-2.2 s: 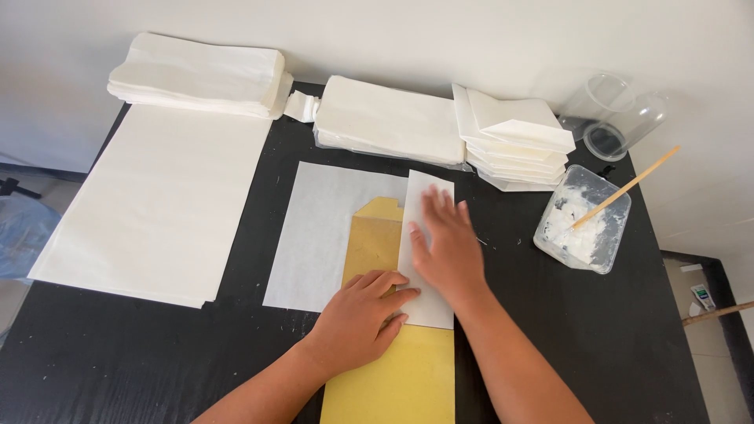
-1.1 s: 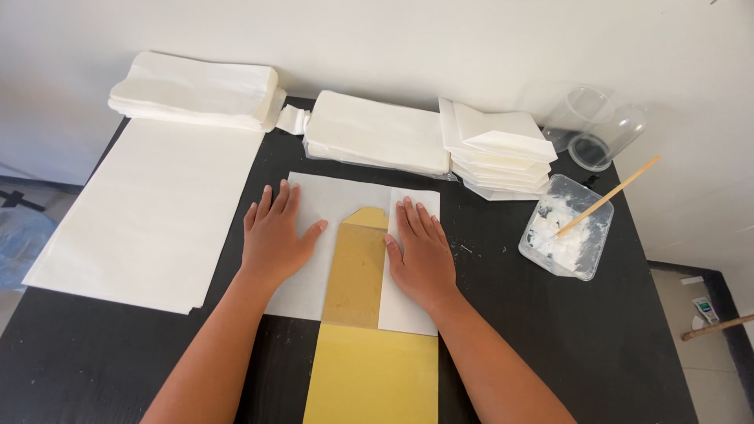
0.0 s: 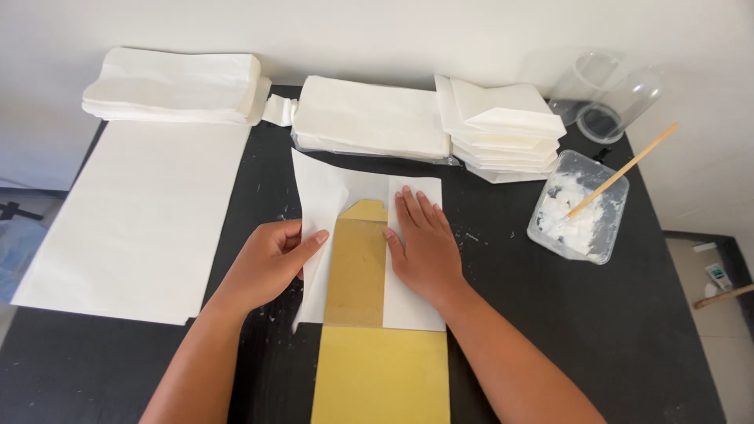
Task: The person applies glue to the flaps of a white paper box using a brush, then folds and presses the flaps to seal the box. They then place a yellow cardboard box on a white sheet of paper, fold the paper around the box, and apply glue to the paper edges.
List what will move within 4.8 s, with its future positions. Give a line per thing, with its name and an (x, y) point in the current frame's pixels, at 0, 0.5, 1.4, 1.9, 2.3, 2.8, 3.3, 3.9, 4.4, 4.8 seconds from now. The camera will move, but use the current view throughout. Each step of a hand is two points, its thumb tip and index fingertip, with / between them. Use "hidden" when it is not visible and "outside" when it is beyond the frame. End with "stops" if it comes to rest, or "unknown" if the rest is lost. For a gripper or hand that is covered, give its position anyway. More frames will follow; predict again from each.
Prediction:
white paper sheet: (326, 236) (345, 236) (325, 246) (325, 248) (329, 248) (375, 219) (380, 225) (385, 248) (377, 245) (376, 249)
left hand: (313, 240)/(319, 245) (345, 224)/(347, 249) (294, 202)/(282, 180) (276, 247)/(271, 221) (308, 247)/(302, 256) (394, 249)/(385, 263) (387, 259)/(392, 268) (389, 285)/(385, 248) (369, 270)/(368, 225) (369, 212)/(354, 186)
right hand: (388, 230)/(397, 199) (386, 230)/(396, 198) (387, 231)/(396, 199) (389, 231)/(398, 199) (386, 231)/(396, 199) (390, 239)/(398, 199) (397, 233)/(402, 198) (397, 224)/(411, 191) (379, 241)/(388, 206) (378, 240)/(385, 206)

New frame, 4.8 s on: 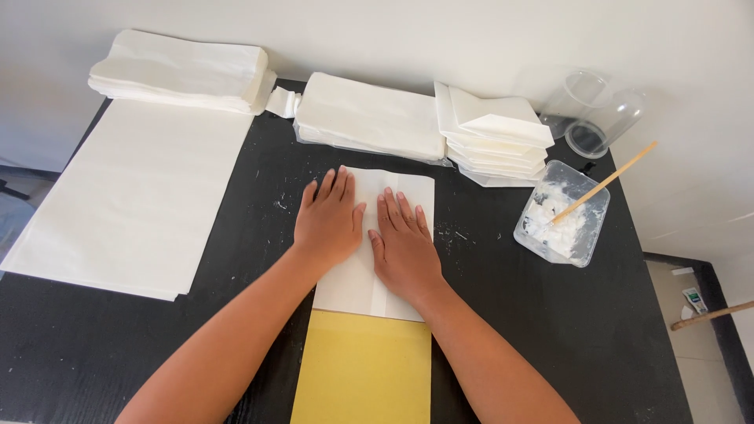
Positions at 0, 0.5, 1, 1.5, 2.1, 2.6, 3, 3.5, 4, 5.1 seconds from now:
white paper sheet: (368, 241) (364, 238) (365, 242) (366, 241) (367, 241) (374, 242) (373, 243) (385, 244) (428, 258) (435, 257)
flat yellow cardboard box: (368, 332) (368, 332) (368, 332) (368, 332) (368, 332) (381, 340) (379, 341) (384, 341) (433, 357) (438, 354)
left hand: (363, 205)/(350, 180) (346, 292)/(336, 251) (359, 191)/(351, 167) (334, 293)/(333, 257) (340, 279)/(342, 241) (344, 387)/(347, 321) (345, 388)/(342, 307) (348, 395)/(345, 301) (392, 413)/(396, 326) (396, 408)/(398, 330)
right hand: (371, 232)/(378, 200) (374, 230)/(380, 196) (372, 232)/(379, 200) (373, 233)/(380, 201) (374, 232)/(379, 201) (387, 234)/(393, 197) (386, 220)/(390, 186) (407, 216)/(413, 186) (445, 228)/(454, 199) (449, 236)/(456, 203)

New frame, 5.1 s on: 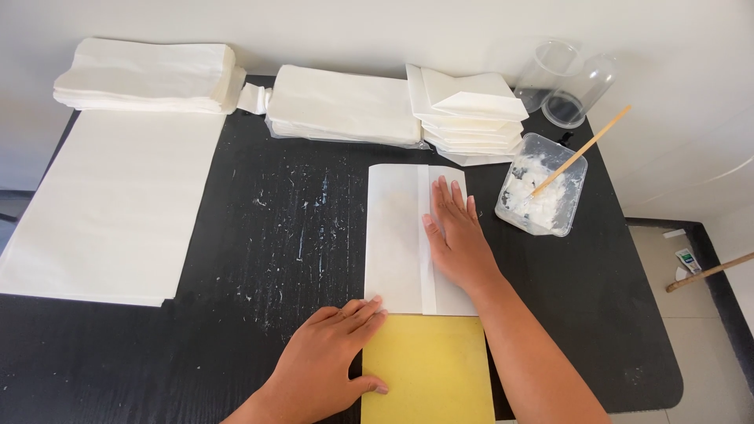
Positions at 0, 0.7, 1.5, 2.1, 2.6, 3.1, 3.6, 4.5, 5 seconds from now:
white paper sheet: (415, 239) (412, 239) (410, 239) (411, 240) (412, 238) (412, 240) (368, 216) (356, 228) (357, 231)
left hand: (387, 389)/(384, 314) (391, 357)/(381, 300) (387, 273)/(372, 233) (397, 218)/(376, 181) (418, 330)/(380, 279) (426, 291)/(391, 224) (374, 275)/(376, 255) (435, 290)/(424, 243) (434, 289)/(432, 247)
right hand: (427, 217)/(433, 183) (422, 224)/(429, 186) (418, 223)/(427, 191) (421, 222)/(428, 188) (423, 221)/(429, 187) (424, 217)/(427, 190) (426, 218)/(428, 190) (440, 209)/(448, 172) (612, 157)/(606, 144)

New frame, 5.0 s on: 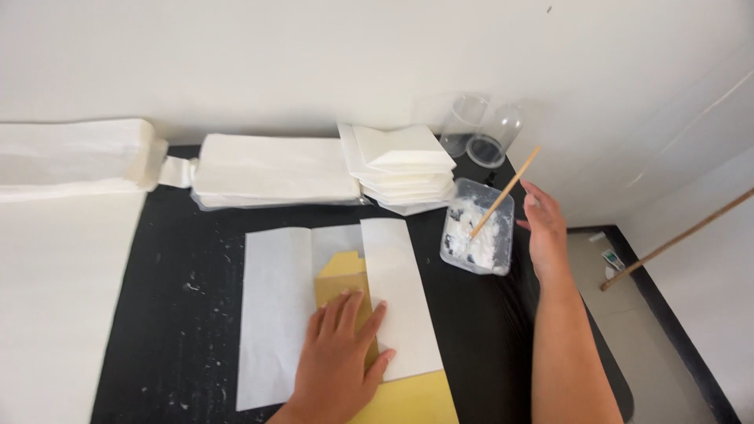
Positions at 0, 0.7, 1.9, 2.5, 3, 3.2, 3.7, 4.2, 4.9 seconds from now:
wooden glue brush: (504, 193) (513, 187) (568, 194) (577, 191) (598, 192) (577, 191) (585, 208) (485, 230) (322, 307)
left hand: (391, 350)/(383, 306) (391, 348)/(384, 304) (394, 356)/(383, 305) (395, 357)/(384, 303) (395, 357)/(384, 304) (395, 357)/(384, 304) (395, 346)/(375, 302) (397, 346)/(370, 292) (308, 330)/(304, 338)
right hand: (530, 197)/(523, 183) (513, 200)/(515, 181) (533, 200)/(537, 194) (545, 201)/(548, 194) (566, 199)/(569, 192) (552, 200)/(554, 192) (584, 207)/(576, 201) (495, 225)/(492, 225) (291, 324)/(297, 313)

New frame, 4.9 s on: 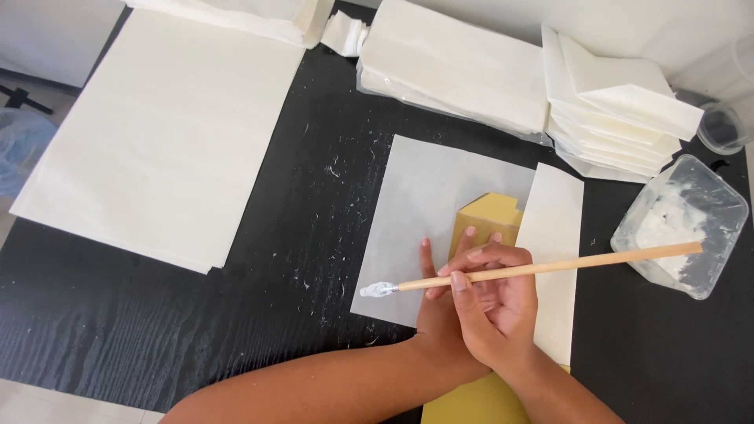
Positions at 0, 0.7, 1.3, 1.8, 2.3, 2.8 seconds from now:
wooden glue brush: (533, 269) (530, 296) (537, 293) (531, 297) (527, 303) (537, 292)
left hand: (457, 272)/(449, 278) (444, 306)/(427, 300) (451, 295)/(424, 301) (450, 303)/(439, 301) (462, 307)/(467, 300) (488, 281)/(490, 263)
right hand: (465, 266)/(476, 256) (458, 276)/(470, 268) (456, 282)/(470, 277) (452, 282)/(467, 279) (452, 288)/(467, 286) (457, 290)/(478, 287)

